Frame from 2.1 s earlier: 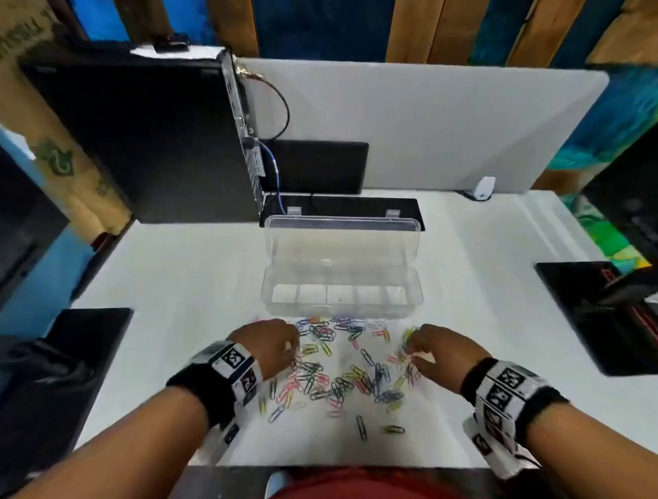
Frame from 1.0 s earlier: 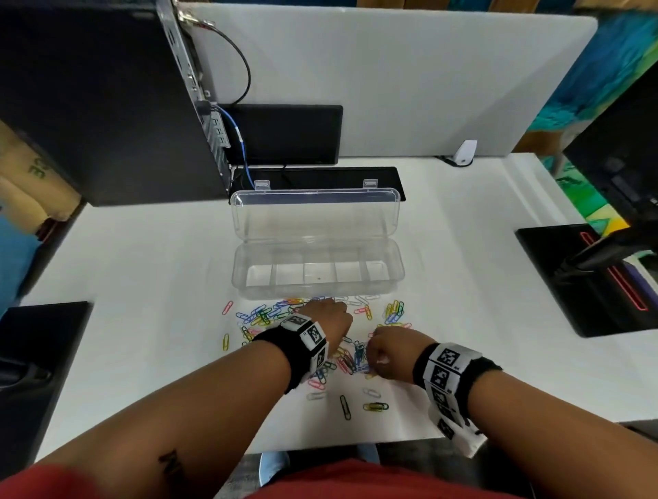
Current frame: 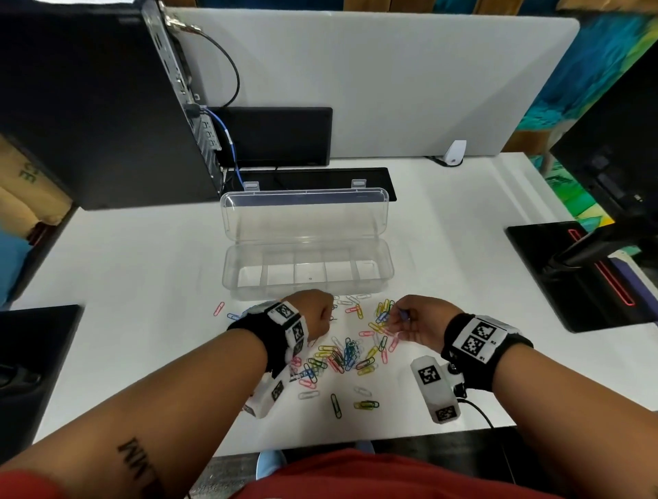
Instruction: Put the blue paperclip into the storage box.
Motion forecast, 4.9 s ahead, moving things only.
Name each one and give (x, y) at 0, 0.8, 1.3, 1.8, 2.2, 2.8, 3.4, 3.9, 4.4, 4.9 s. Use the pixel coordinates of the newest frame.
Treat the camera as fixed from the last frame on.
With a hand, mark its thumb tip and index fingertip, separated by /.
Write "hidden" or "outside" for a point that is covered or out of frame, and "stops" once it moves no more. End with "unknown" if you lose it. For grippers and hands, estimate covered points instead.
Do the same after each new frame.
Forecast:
bunch of blue paperclips: (404, 315) (384, 318) (383, 307) (399, 309) (394, 306) hidden hidden hidden hidden hidden
left hand: (326, 316)/(326, 322) (339, 327)/(334, 329) (355, 350)/(346, 342) (335, 319)/(329, 319) (331, 318)/(333, 317) (347, 340)/(360, 328) (338, 335)/(336, 331) (323, 328)/(320, 328) (314, 319)/(326, 325) (323, 322)/(327, 326)
right hand: (395, 307)/(395, 315) (384, 316)/(384, 315) (387, 305)/(384, 309) (396, 301)/(397, 302) (389, 300)/(396, 301) (375, 342)/(373, 344) (362, 345)/(365, 344) (353, 359)/(353, 352) (363, 348)/(361, 348) (352, 351)/(350, 348)

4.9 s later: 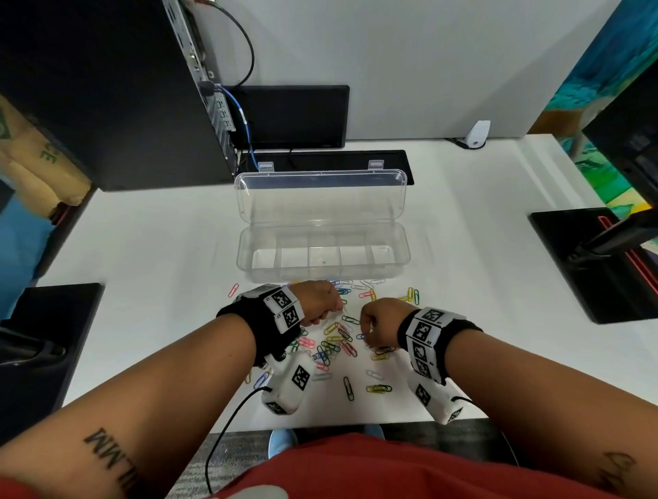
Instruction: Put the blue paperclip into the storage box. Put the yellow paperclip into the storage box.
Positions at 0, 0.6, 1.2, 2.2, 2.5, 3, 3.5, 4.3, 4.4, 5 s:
bunch of blue paperclips: hidden (421, 277) (414, 251) (382, 255) stops
bunch of blue paperclips: hidden (337, 271) (367, 243) hidden hidden hidden hidden hidden hidden hidden
bunch of yellow paperclips: hidden hidden hidden hidden hidden hidden hidden (418, 306) (416, 308) (395, 311)
left hand: (336, 306)/(341, 310) (342, 258)/(357, 257) (359, 229)/(379, 223) (379, 274)/(390, 275) (368, 303)/(377, 294) (365, 303)/(370, 297) (365, 303)/(371, 297) (367, 316)/(366, 312) (369, 315)/(369, 312) (366, 290)/(378, 290)
right hand: (365, 336)/(364, 333) (410, 267)/(398, 257) (422, 244)/(400, 238) (434, 271)/(430, 272) (405, 301)/(410, 280) (388, 307)/(394, 301) (401, 308)/(391, 302) (406, 292)/(402, 298) (405, 294)/(399, 300) (388, 293)/(377, 305)

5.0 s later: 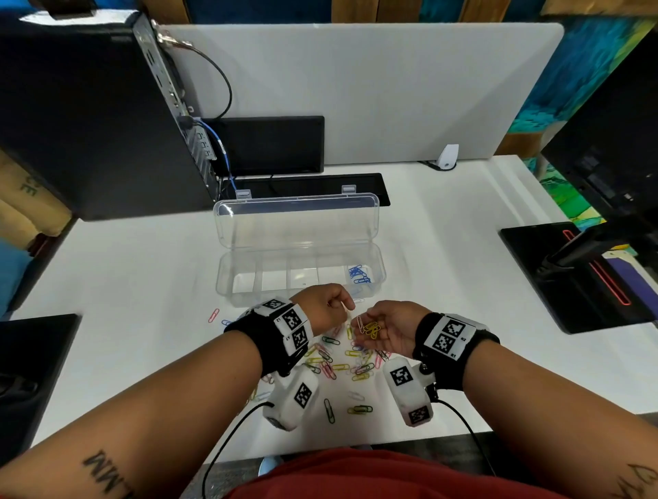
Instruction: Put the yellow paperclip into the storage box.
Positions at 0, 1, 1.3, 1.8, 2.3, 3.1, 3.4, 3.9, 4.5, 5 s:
left hand: (343, 310)/(354, 310) (306, 325)/(318, 324) (309, 321)/(319, 317) (287, 331)/(303, 331) (334, 355)/(340, 348) (340, 332)/(340, 324) (350, 334)/(362, 326) (347, 330)/(349, 328) (340, 315)/(343, 320) (359, 362)/(357, 358)
right hand: (365, 312)/(354, 325) (378, 347)/(380, 347) (357, 347)/(358, 335) (351, 346)/(353, 346) (356, 355)/(357, 349) (383, 348)/(382, 343) (378, 355)/(360, 348) (369, 364)/(366, 354) (372, 351)/(379, 349) (375, 347)/(368, 329)

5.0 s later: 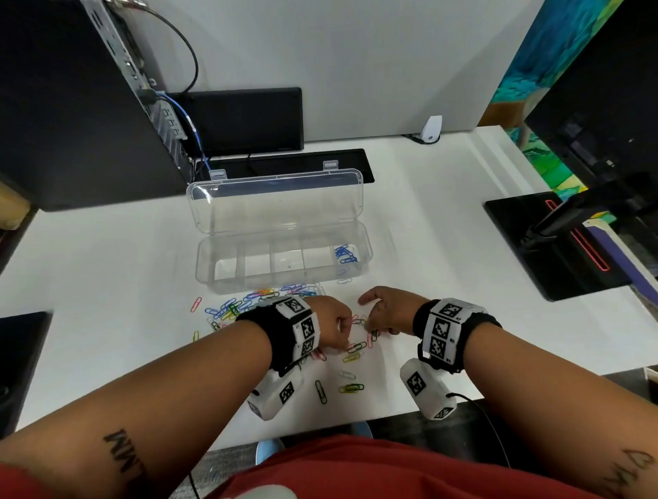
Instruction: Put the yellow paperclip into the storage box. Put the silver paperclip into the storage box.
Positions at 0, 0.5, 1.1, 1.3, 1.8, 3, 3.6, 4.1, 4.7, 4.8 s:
left hand: (349, 342)/(347, 339) (350, 354)/(350, 350) (324, 328)/(326, 327) (325, 326)/(323, 323) (304, 282)/(304, 288) (301, 194)/(320, 216) (315, 284)/(323, 282) (320, 313)/(322, 296) (322, 303)/(324, 305) (322, 304)/(324, 304)
right hand: (364, 326)/(357, 309) (379, 337)/(373, 345) (346, 394)/(345, 380) (344, 373)/(343, 368) (345, 301)/(348, 303) (343, 194)/(322, 230) (359, 271)/(352, 279) (354, 303)/(344, 283) (357, 303)/(354, 304) (357, 305)/(356, 309)

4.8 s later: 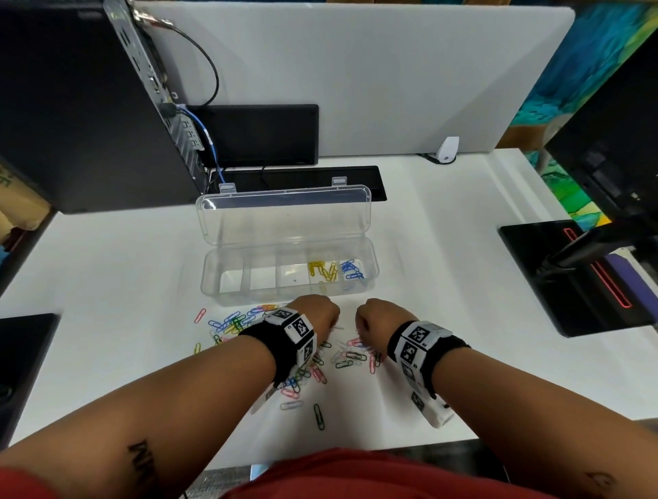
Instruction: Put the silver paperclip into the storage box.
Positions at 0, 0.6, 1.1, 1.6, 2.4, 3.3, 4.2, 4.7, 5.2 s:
bunch of silver paperclips: hidden (323, 334) (289, 319) (288, 323) hidden hidden hidden hidden hidden
left hand: (325, 323)/(328, 323) (328, 332)/(327, 326) (300, 302)/(297, 301) (306, 301)/(296, 307) (322, 329)/(328, 317) (325, 331)/(319, 332) (319, 342)/(322, 339) (318, 348)/(329, 347) (323, 352)/(323, 341)
right hand: (362, 328)/(360, 331) (362, 326)/(345, 328) (343, 345)/(344, 343) (355, 330)/(357, 335) (345, 366)/(334, 350) (363, 336)/(368, 335) (355, 384)/(361, 373) (350, 358)/(352, 349) (351, 358)/(357, 354)

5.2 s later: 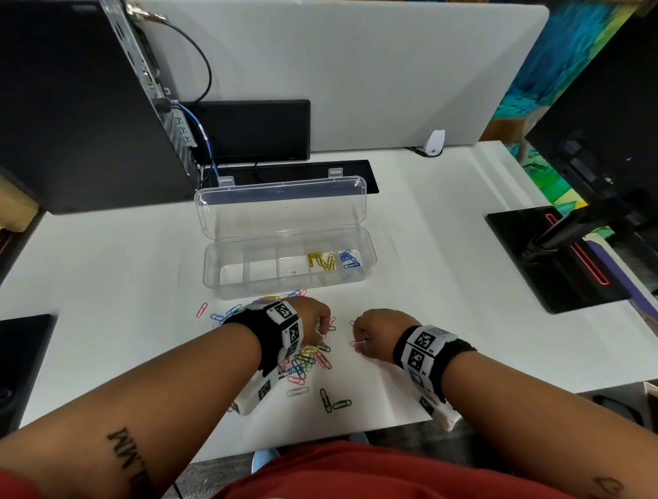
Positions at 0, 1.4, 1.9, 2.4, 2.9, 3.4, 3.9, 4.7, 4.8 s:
bunch of silver paperclips: hidden hidden hidden (363, 322) hidden hidden hidden (360, 309) (351, 296)
left hand: (326, 339)/(325, 329) (319, 329)/(331, 327) (316, 328)/(323, 322) (316, 336)/(314, 329) (301, 304)/(298, 315) (296, 310)/(294, 323) (307, 383)/(310, 371) (294, 325)/(296, 327) (292, 305)/(291, 308)
right hand: (353, 344)/(358, 340) (370, 332)/(372, 330) (365, 314)/(374, 314) (364, 316)/(349, 324) (343, 328)/(344, 326) (339, 330)/(345, 324) (341, 335)/(344, 332) (338, 301)/(342, 302) (333, 290)/(337, 288)

